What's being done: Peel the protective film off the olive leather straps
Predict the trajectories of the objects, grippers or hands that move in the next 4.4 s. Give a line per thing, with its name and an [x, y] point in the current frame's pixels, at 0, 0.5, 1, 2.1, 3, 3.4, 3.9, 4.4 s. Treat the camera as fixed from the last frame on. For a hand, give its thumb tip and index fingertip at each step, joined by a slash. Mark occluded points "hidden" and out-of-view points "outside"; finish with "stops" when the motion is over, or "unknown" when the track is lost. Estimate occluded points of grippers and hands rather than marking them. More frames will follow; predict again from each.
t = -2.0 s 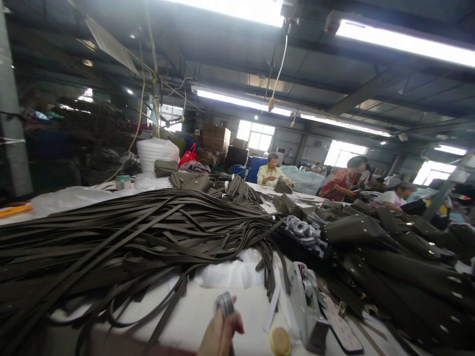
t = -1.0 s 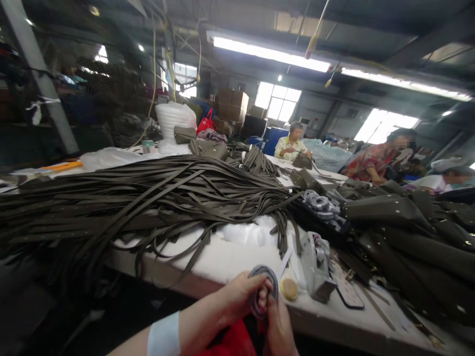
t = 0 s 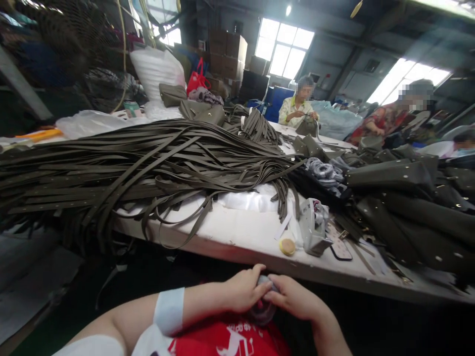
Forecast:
coiled olive strap in film: [263, 299] [250, 293] [239, 288] [237, 304] [234, 303] [236, 306] [242, 309] [242, 305]
small white paper strip: [283, 227] [283, 227] [284, 229] [249, 277] [243, 285] [244, 278] [250, 280] [249, 277]

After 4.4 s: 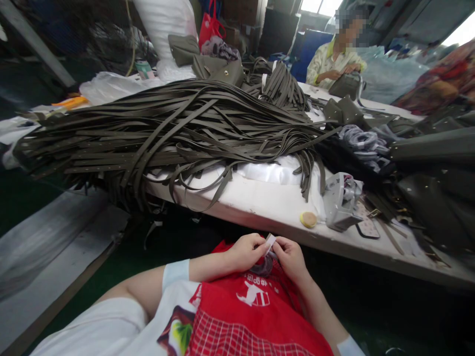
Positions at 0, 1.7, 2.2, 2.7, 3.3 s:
coiled olive strap in film: [261, 264] [264, 248] [283, 240] [287, 239] [286, 231]
small white paper strip: [269, 242] [273, 240] [277, 243] [279, 244] [279, 239]
left hand: [268, 245]/[266, 257] [276, 238]/[275, 235] [284, 241]/[278, 233] [287, 240]/[282, 235] [286, 236]/[283, 230]
right hand: [271, 243]/[266, 248] [281, 250]/[273, 238] [357, 213]/[353, 212] [360, 223]/[355, 224] [348, 228]/[345, 232]

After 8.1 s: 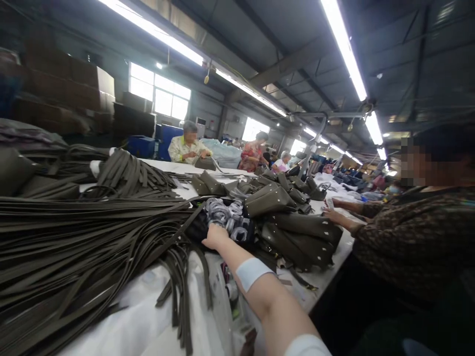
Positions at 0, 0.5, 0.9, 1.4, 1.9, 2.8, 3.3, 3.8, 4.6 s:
black cloth bag of coiled straps: [223, 222] [213, 226] [209, 235] [200, 235] [213, 232] stops
right hand: [200, 243]/[210, 230] [172, 241]/[175, 245] [183, 251]/[185, 251] [190, 249]/[187, 233] [200, 248]/[198, 235] outside outside outside outside

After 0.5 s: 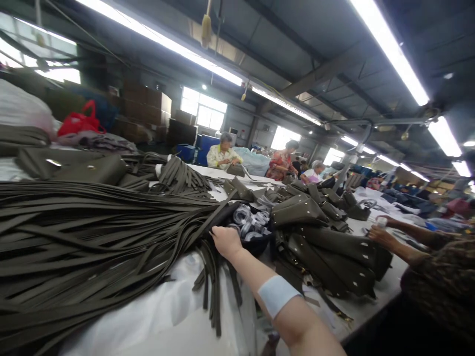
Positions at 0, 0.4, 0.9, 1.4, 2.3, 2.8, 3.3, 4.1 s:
black cloth bag of coiled straps: [245, 225] [240, 233] [233, 231] [242, 233] stops
long clear plastic film strip: hidden hidden hidden hidden hidden hidden [134, 326] [129, 351]
right hand: [212, 233]/[213, 237] [219, 243]/[220, 244] [224, 243]/[223, 228] [230, 245]/[229, 233] outside outside/[223, 343] [169, 337]/[169, 314] [166, 346]/[161, 342]

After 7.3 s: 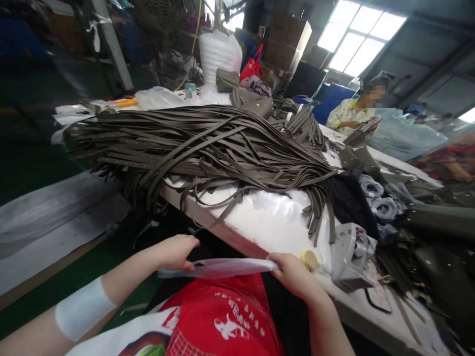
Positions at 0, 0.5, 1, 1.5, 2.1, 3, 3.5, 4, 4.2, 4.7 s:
long clear plastic film strip: [226, 266] [261, 244] [256, 211] [257, 209] [253, 210] [252, 209] [252, 210] [253, 211] [254, 213] [242, 232]
left hand: [193, 271]/[201, 251] [259, 252]/[252, 266] [253, 217]/[245, 228] [253, 216]/[246, 227] [253, 216]/[245, 227] [253, 214]/[245, 227] [253, 214]/[246, 227] [252, 213]/[246, 225] [251, 217]/[248, 230] [243, 239]/[236, 250]
right hand: [276, 271]/[266, 270] [274, 247]/[274, 233] [280, 197]/[294, 189] [281, 205]/[287, 197] [296, 193]/[298, 194] [289, 192]/[292, 186] [290, 188]/[295, 191] [296, 181]/[293, 184] [269, 206]/[268, 217] [241, 235]/[241, 241]

